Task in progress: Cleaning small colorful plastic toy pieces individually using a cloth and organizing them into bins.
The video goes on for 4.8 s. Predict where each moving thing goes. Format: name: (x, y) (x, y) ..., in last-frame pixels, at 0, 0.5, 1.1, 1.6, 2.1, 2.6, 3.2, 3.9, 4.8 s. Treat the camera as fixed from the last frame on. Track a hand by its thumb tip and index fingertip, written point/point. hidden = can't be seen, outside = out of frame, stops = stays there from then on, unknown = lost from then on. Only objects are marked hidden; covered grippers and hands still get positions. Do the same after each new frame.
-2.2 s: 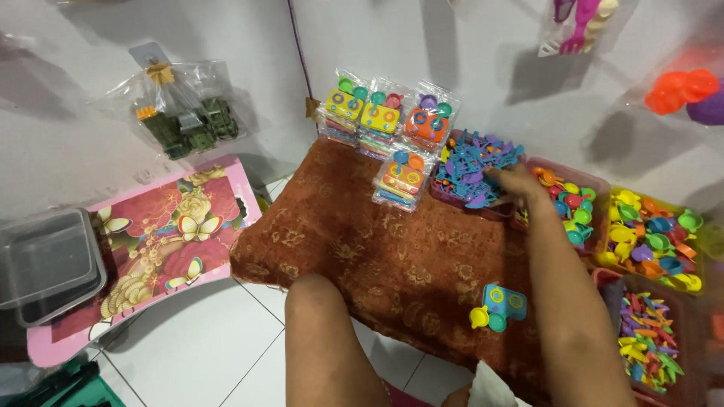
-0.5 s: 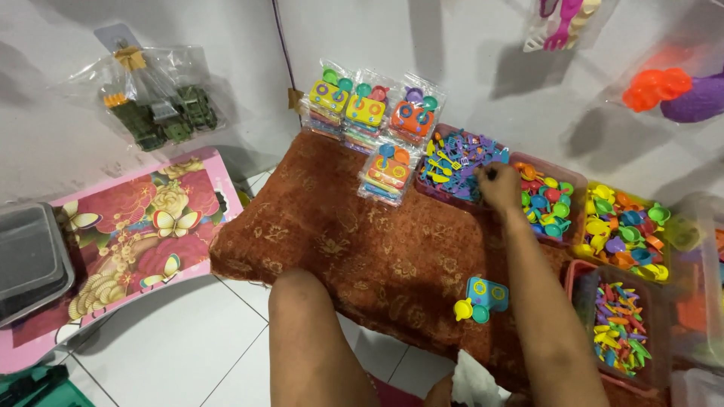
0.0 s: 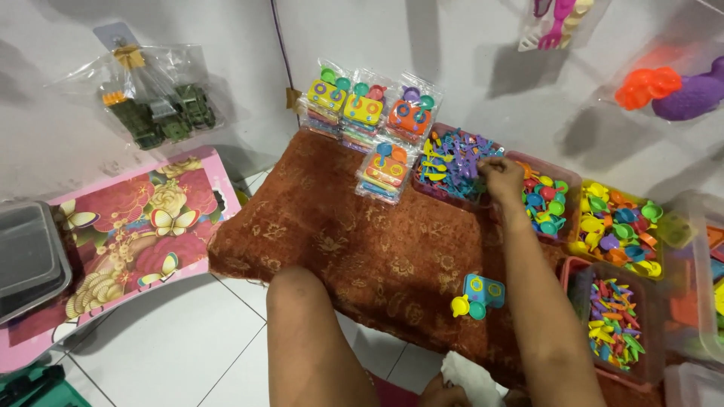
white and purple cloth: hidden (474, 386) (473, 394) (455, 366) (444, 362) (463, 368) (469, 357) (471, 381) (472, 387)
purple toy utensil set: hidden (464, 179) (479, 171) (508, 255) (458, 365) (451, 352) (462, 355) (459, 380) (458, 392)
right hand: (476, 166)/(478, 161) (466, 189)/(471, 177) (492, 172)/(494, 164) (529, 277)/(531, 268) (488, 392)/(493, 383) (471, 403)/(465, 392) (486, 370)/(485, 365) (481, 372)/(478, 368) (484, 375)/(482, 372)

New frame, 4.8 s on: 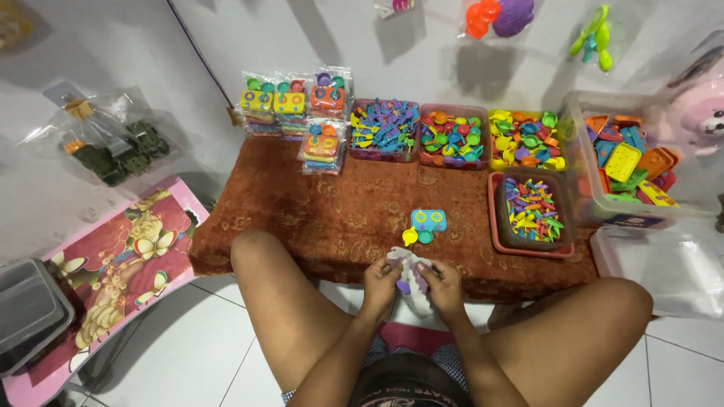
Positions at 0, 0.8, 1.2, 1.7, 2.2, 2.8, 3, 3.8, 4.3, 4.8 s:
white and purple cloth: (413, 278) (413, 270) (415, 263) (410, 272) (413, 275) (414, 275) (412, 271) (411, 262) stops
purple toy utensil set: (404, 285) (406, 276) (406, 267) (402, 277) (405, 279) (405, 277) (404, 274) (401, 273) hidden hidden
left hand: (405, 262)/(403, 259) (407, 267)/(403, 260) (383, 252)/(397, 256) (406, 264)/(396, 257) (407, 265)/(405, 266) (409, 263)/(406, 266) (403, 261)/(403, 260) (397, 259)/(398, 254) (412, 277)/(404, 266) (414, 273)/(406, 270)

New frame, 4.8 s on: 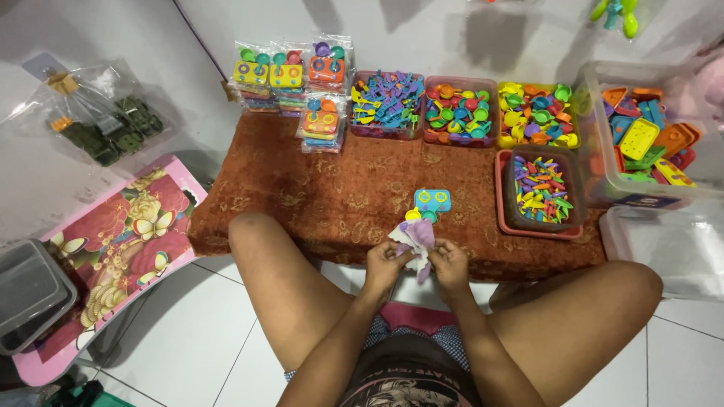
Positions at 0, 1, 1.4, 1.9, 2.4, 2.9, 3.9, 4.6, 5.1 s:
white and purple cloth: (415, 243) (416, 242) (417, 250) (414, 255) (412, 254) (414, 266) stops
left hand: (416, 252)/(408, 249) (417, 254)/(408, 246) (416, 253)/(413, 249) (412, 247)/(410, 253) (411, 248)/(407, 249) (403, 243)/(404, 236) (413, 250)/(407, 239) stops

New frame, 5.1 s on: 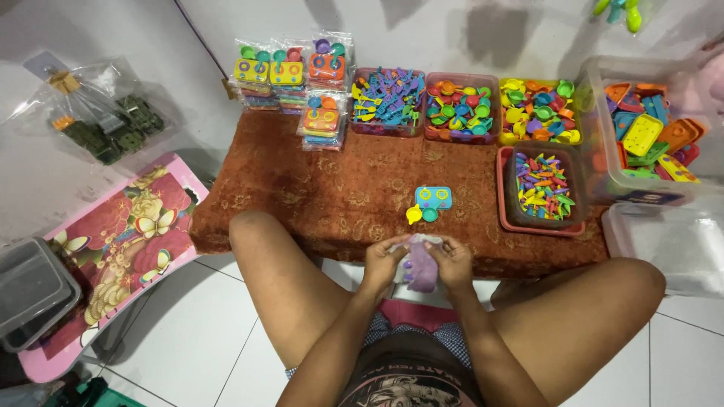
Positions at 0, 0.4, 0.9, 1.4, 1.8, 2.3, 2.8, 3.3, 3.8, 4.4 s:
white and purple cloth: (420, 262) (420, 262) (424, 257) (429, 245) (448, 238) (435, 243) (412, 250) (428, 260) (439, 270) (422, 257)
purple toy utensil set: (407, 270) (408, 270) (408, 253) (403, 238) (387, 198) (375, 195) stops
left hand: (411, 250)/(409, 236) (405, 242)/(408, 237) (401, 236)/(391, 228) (397, 235)/(399, 230) (392, 204)/(377, 196) (434, 240)/(425, 243) (401, 241)/(405, 239) (416, 236)/(431, 245) (428, 242)/(447, 250) (414, 210)/(411, 240)
right hand: (424, 246)/(428, 235) (424, 245)/(428, 235) (430, 239)/(437, 232) (447, 235)/(445, 227) (481, 235)/(481, 233) (462, 237)/(460, 229) (536, 197)/(536, 189) (570, 178)/(575, 177) (542, 182)/(542, 180) (441, 237)/(445, 231)

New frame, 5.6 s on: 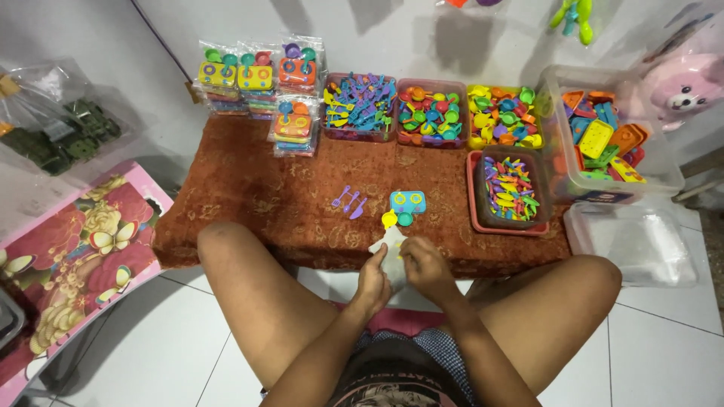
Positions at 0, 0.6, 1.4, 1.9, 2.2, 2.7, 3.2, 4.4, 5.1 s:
white and purple cloth: (393, 258) (392, 259) (393, 260) (392, 260) (390, 260) (391, 260) (391, 257) (399, 261) (412, 275)
small yellow toy pieces: (402, 253) (398, 260) (406, 258) (401, 257) (400, 256) (396, 256) (395, 260) (427, 224) (413, 223)
left hand: (385, 241)/(398, 248) (385, 244)/(392, 252) (386, 241)/(395, 252) (384, 243)/(393, 253) (383, 242)/(393, 253) (383, 244)/(393, 255) (384, 243)/(393, 253) (386, 241)/(397, 247) (393, 256)/(411, 258)
right hand: (403, 257)/(399, 258) (405, 262)/(397, 264) (407, 261)/(400, 258) (404, 263)/(399, 264) (403, 260)/(398, 260) (404, 263)/(400, 264) (402, 263)/(398, 266) (429, 224)/(432, 218) (524, 206)/(537, 201)

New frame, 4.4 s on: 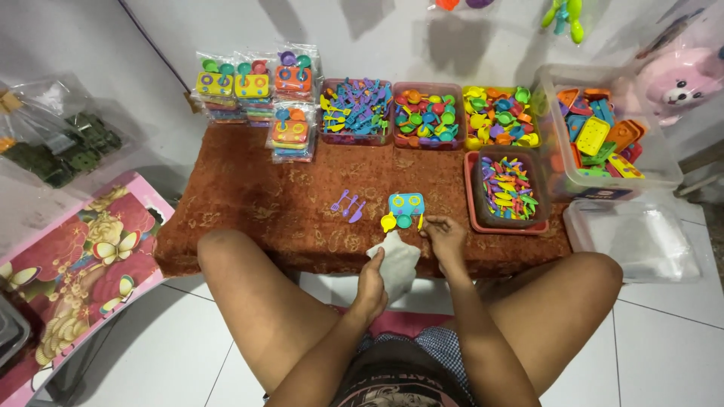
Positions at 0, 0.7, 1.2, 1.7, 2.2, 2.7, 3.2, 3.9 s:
white and purple cloth: (396, 263) (409, 276) (405, 269) (391, 264) (385, 257) (384, 262) (386, 259) (386, 254)
small green toy pieces: hidden hidden (525, 188) (398, 262) (394, 267) (389, 272) (397, 259) (388, 267)
left hand: (383, 243)/(394, 249) (390, 258)/(408, 260) (396, 238)/(394, 255) (386, 231)/(385, 252) (376, 244)/(388, 251) (374, 258)/(389, 262) stops
right hand: (425, 225)/(429, 219) (520, 205)/(533, 199) (534, 192)/(535, 186) (405, 262)/(400, 258) (389, 262)/(382, 265) (392, 276)/(385, 270) (399, 264)/(392, 269) (395, 271)/(388, 269)

